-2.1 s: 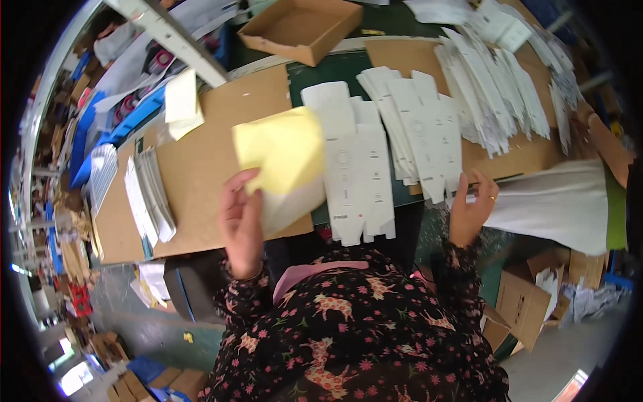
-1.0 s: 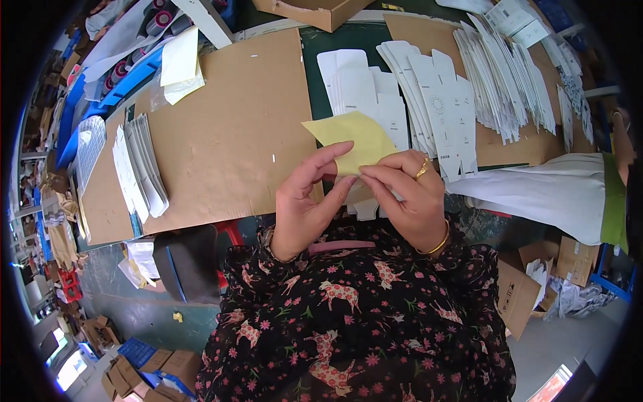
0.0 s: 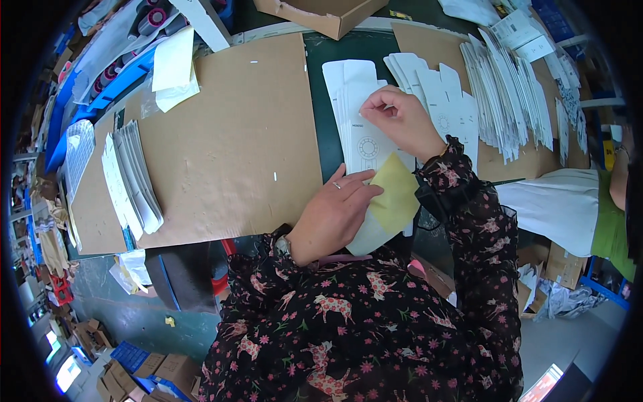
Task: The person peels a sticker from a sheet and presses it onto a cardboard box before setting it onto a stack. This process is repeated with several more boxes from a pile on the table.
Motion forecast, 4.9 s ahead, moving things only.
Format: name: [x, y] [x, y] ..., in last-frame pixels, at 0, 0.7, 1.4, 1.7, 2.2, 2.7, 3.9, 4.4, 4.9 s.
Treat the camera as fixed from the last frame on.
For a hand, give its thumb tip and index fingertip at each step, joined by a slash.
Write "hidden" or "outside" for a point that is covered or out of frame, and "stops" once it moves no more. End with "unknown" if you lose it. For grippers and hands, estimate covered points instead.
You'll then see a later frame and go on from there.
yellow sticker sheet: [387, 204] [387, 206] [381, 200] [382, 211] [379, 214] [382, 217] [334, 188] [334, 185] [335, 203]
flat white printed box: [376, 149] [376, 149] [376, 149] [385, 152] [380, 151] [378, 147] [461, 131] stops
left hand: [363, 203]/[379, 190] [365, 203]/[381, 190] [349, 215]/[362, 203] [348, 220]/[361, 209] [346, 218]/[359, 204] [345, 219]/[357, 203] [334, 210]/[334, 186] [331, 208]/[331, 188] [330, 206]/[329, 181]
right hand: [366, 112]/[367, 111] [356, 115]/[359, 111] [411, 143]/[416, 140] [408, 195]/[413, 187] [407, 194]/[412, 174] [408, 192]/[416, 167] [381, 204]/[380, 188] [380, 203]/[380, 192] [381, 204]/[382, 200]

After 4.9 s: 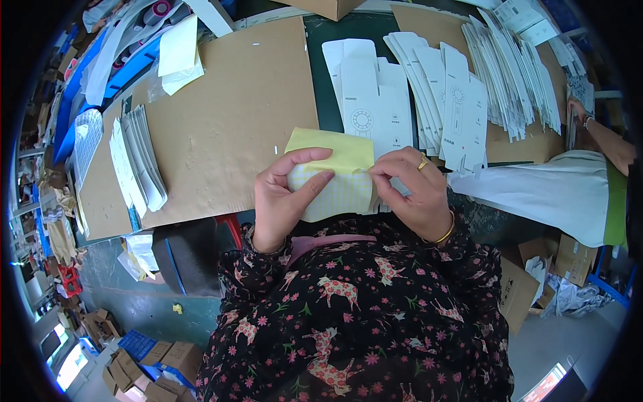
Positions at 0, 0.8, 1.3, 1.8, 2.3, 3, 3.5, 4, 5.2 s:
yellow sticker sheet: [333, 173] [384, 173] [380, 172] [380, 173] [355, 173] [345, 163] [347, 158] [336, 141] [346, 161]
flat white printed box: [377, 121] [377, 121] [377, 121] [377, 121] [380, 119] [379, 123] [399, 119] [478, 112] [478, 112]
left hand: [328, 177]/[327, 152] [367, 193]/[380, 188] [366, 189]/[378, 184] [366, 189]/[378, 184] [342, 180]/[353, 172] [331, 173]/[337, 160] [317, 163]/[322, 145] [322, 159]/[323, 138] [339, 172]/[346, 140]
right hand: [380, 174]/[380, 169] [363, 90]/[364, 87] [350, 92]/[353, 89] [353, 86]/[355, 75] [410, 167]/[416, 158] [388, 167]/[392, 159] [428, 157]/[435, 139] [478, 147]/[481, 140] [389, 170]/[389, 160]

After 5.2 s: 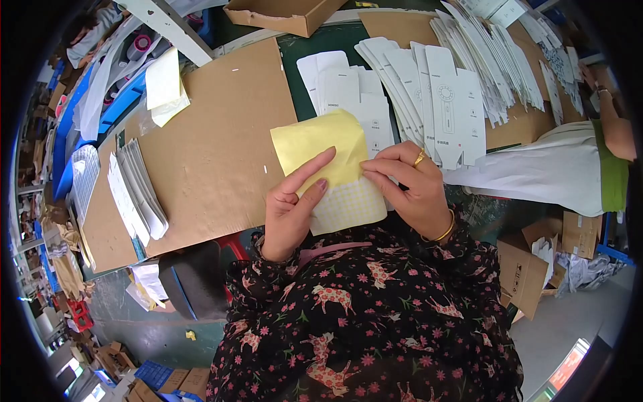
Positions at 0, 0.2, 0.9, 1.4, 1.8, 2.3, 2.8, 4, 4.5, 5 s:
yellow sticker sheet: [330, 171] [332, 174] [327, 176] [361, 178] [359, 178] [352, 178] [323, 179] [311, 175] [330, 159] [359, 162]
flat white printed box: [357, 109] [357, 109] [357, 109] [357, 109] [357, 109] [357, 109] [357, 133] [448, 105] stops
left hand: [325, 183]/[328, 151] [322, 182]/[326, 152] [320, 199]/[328, 183] [351, 206]/[367, 197] [351, 207]/[365, 196] [344, 206]/[358, 196] [320, 192]/[329, 178] [301, 182]/[303, 166] [323, 174]/[312, 138] [330, 182]/[326, 155]
right hand: [373, 174]/[371, 164] [371, 176]/[368, 166] [379, 143]/[380, 138] [336, 95]/[338, 95] [333, 97]/[337, 95] [348, 92]/[350, 86] [390, 164]/[392, 156] [434, 130]/[454, 111] [404, 152]/[406, 126] [395, 170]/[394, 151]

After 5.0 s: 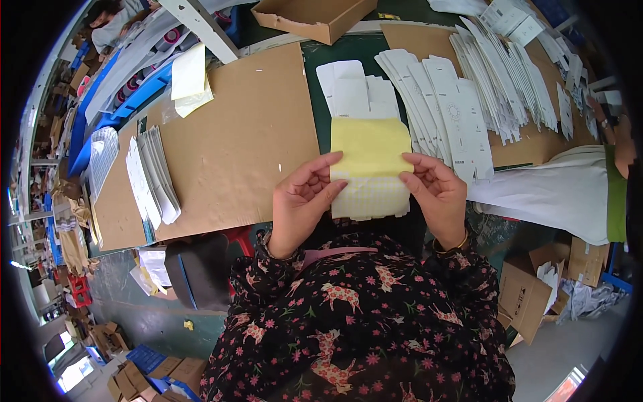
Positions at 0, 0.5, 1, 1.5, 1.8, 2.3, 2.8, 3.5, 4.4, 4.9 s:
yellow sticker sheet: [370, 168] [369, 167] [351, 168] [319, 161] [260, 167] [260, 183] [298, 191] [323, 260] [357, 230] [360, 229]
left hand: [341, 184]/[339, 158] [334, 179]/[333, 167] [340, 181]/[342, 168] [283, 158]/[280, 143] [218, 176]/[213, 161] [229, 187]/[233, 176] [275, 186]/[280, 174] [298, 222]/[307, 200] [359, 194]/[355, 174] [360, 197]/[357, 176]
right hand: [404, 179]/[405, 160] [400, 171]/[404, 153] [364, 179]/[362, 171] [384, 145]/[387, 140] [419, 126]/[415, 112] [426, 136]/[422, 128] [400, 126]/[397, 125] [385, 114]/[384, 112] [346, 104]/[351, 102] [349, 103]/[350, 93]

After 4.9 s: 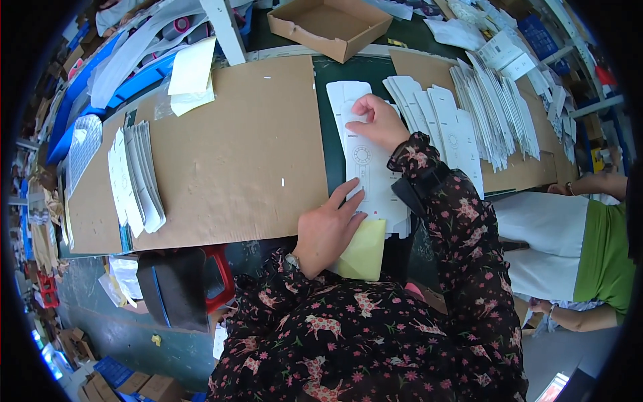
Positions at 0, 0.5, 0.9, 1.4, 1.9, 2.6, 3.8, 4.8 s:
yellow sticker sheet: [362, 249] [359, 250] [361, 251] [346, 205] [385, 185] [386, 175] [394, 229] [392, 227]
flat white printed box: [376, 166] [376, 163] [370, 164] [462, 146] stops
left hand: [363, 217]/[361, 196] [354, 214]/[347, 191] [352, 212]/[344, 193] [304, 162]/[299, 145] [334, 186]/[329, 152] [356, 203]/[345, 164] [371, 215]/[371, 212] [369, 215]/[369, 213]
right hand: [353, 123]/[355, 113] [402, 191]/[411, 177] [403, 190]/[411, 170] [430, 201]/[439, 167] [423, 177]/[436, 142] [377, 202]/[378, 193] [353, 130]/[354, 127] [351, 126]/[352, 116]

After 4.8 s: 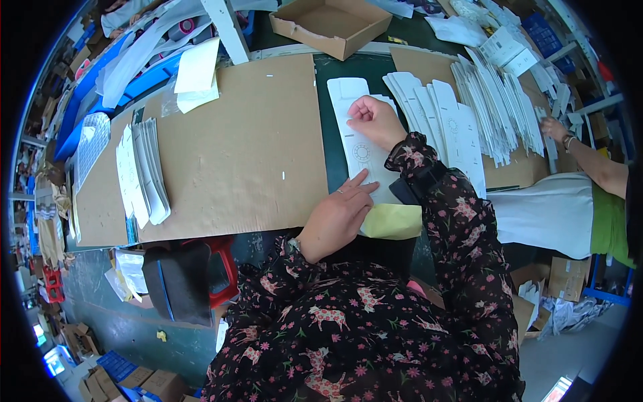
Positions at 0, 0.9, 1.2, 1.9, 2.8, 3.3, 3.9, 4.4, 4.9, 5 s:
yellow sticker sheet: [390, 221] [387, 220] [371, 193] [373, 175] [375, 170] [397, 226] [382, 222] [381, 224] [386, 216] [386, 223]
flat white printed box: [372, 161] [375, 160] [460, 144] [458, 138] stops
left hand: [366, 209]/[367, 207] [352, 215]/[353, 209] [334, 201]/[336, 198] [341, 204]/[339, 179] [348, 199]/[344, 167] [362, 209]/[377, 194] [364, 203]/[374, 186] [364, 205]/[373, 188] [349, 208]/[359, 193] [353, 209]/[362, 193]
right hand: [349, 122]/[351, 113] [411, 185]/[415, 171] [484, 168]/[490, 158] [363, 201]/[362, 193] [364, 194]/[365, 189] [386, 121]/[385, 119] [347, 127]/[347, 124] [345, 125]/[349, 121] [399, 158]/[404, 148] [404, 174]/[411, 163]

